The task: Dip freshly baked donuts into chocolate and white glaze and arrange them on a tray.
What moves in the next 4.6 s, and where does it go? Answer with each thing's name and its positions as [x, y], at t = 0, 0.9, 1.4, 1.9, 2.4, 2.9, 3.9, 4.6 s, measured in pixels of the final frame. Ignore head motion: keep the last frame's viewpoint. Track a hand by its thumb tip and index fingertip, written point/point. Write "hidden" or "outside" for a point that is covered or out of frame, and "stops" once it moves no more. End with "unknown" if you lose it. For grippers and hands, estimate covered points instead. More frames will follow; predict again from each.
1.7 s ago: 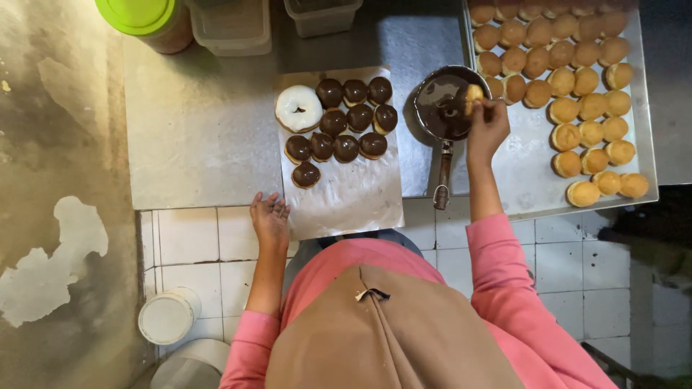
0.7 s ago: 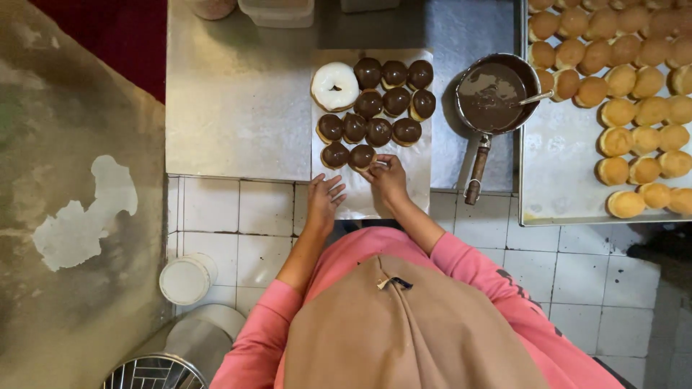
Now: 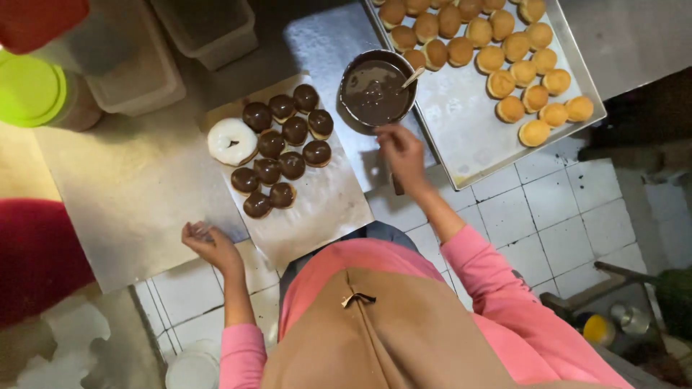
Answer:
small round donut: [510, 109] [476, 128] [376, 89] [399, 49] [402, 80] [328, 180] [308, 190] [308, 190]
small round donut: [554, 115] [554, 115] [554, 115] [554, 115] [554, 115] [554, 115] [554, 115] [526, 129]
left hand: [215, 228]/[189, 224] [209, 218]/[191, 212] [210, 220]/[194, 214] [210, 220]/[196, 215] [211, 221]/[197, 216] stops
right hand: [392, 138]/[382, 130] [467, 137]/[484, 118] [372, 102]/[380, 75] [401, 60]/[410, 54] [410, 89]/[412, 86] [343, 183]/[340, 166] [357, 189]/[347, 177] [518, 136]/[531, 128]

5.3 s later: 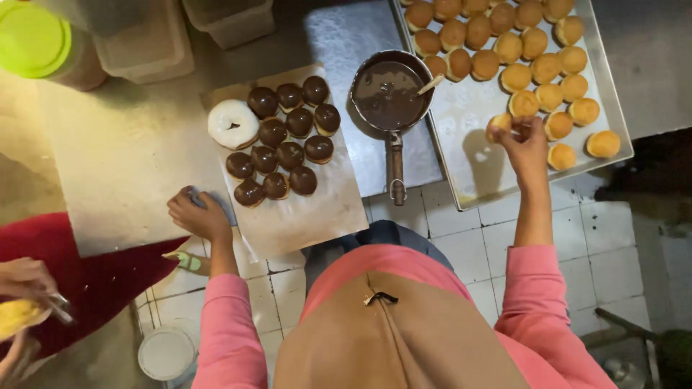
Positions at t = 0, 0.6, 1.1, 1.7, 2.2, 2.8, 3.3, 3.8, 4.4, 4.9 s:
small round donut: [500, 128] [380, 91] [412, 63] [394, 98] [334, 174] stops
small round donut: [458, 64] [458, 64] [458, 64] [458, 64] [458, 64] [458, 64] [458, 63] [458, 89] [434, 56] [390, 82]
right hand: [490, 126]/[513, 118] [376, 101]/[387, 79] [421, 67]/[429, 65] [405, 112]/[403, 108] [349, 185]/[353, 171] [353, 191]/[351, 170] [465, 64]/[467, 47] [452, 96]/[468, 84] [428, 71]/[453, 47] [389, 86]/[396, 73]

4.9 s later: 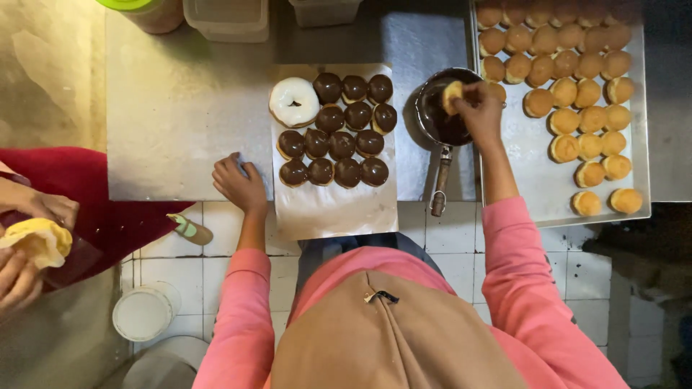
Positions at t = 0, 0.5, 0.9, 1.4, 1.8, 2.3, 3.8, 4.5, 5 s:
small round donut: [453, 97] [472, 103] [472, 115] [306, 201] [301, 198] [293, 200] stops
small round donut: [496, 93] [496, 93] [496, 93] [496, 93] [496, 93] [496, 93] [496, 93] [496, 93] [498, 123]
left hand: [245, 165]/[239, 155] [246, 197]/[243, 185] [289, 214]/[287, 214] [291, 210]/[287, 207] [287, 214]/[285, 212] [251, 166]/[244, 165] [308, 62]/[310, 58] [260, 137]/[258, 116] [215, 218]/[212, 202]
right hand: [452, 100]/[463, 90] [479, 105]/[483, 108] [465, 133]/[475, 119] [318, 211]/[319, 194] [319, 206]/[317, 195] [348, 214]/[344, 204] [358, 223]/[356, 221] [521, 115]/[517, 115] [501, 114]/[489, 115]

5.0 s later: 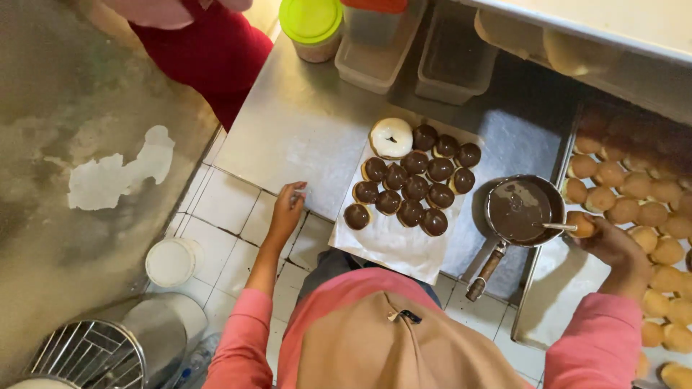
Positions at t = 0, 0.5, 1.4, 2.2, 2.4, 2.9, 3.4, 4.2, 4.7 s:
small round donut: [581, 225] [613, 256] [555, 193] [570, 210] [519, 214] [392, 221] stops
small round donut: [655, 304] [655, 304] [655, 304] [655, 304] [655, 304] [655, 304] [655, 304] [626, 283] [617, 269]
left hand: [302, 198]/[306, 184] [304, 161]/[307, 148] stops
right hand: [585, 218]/[571, 215] [640, 271]/[619, 244] [544, 196]/[565, 196] [564, 226]/[568, 221] [512, 232]/[518, 226] [399, 237]/[402, 231] [398, 241]/[401, 228] [625, 276]/[639, 292] [618, 263]/[643, 278]

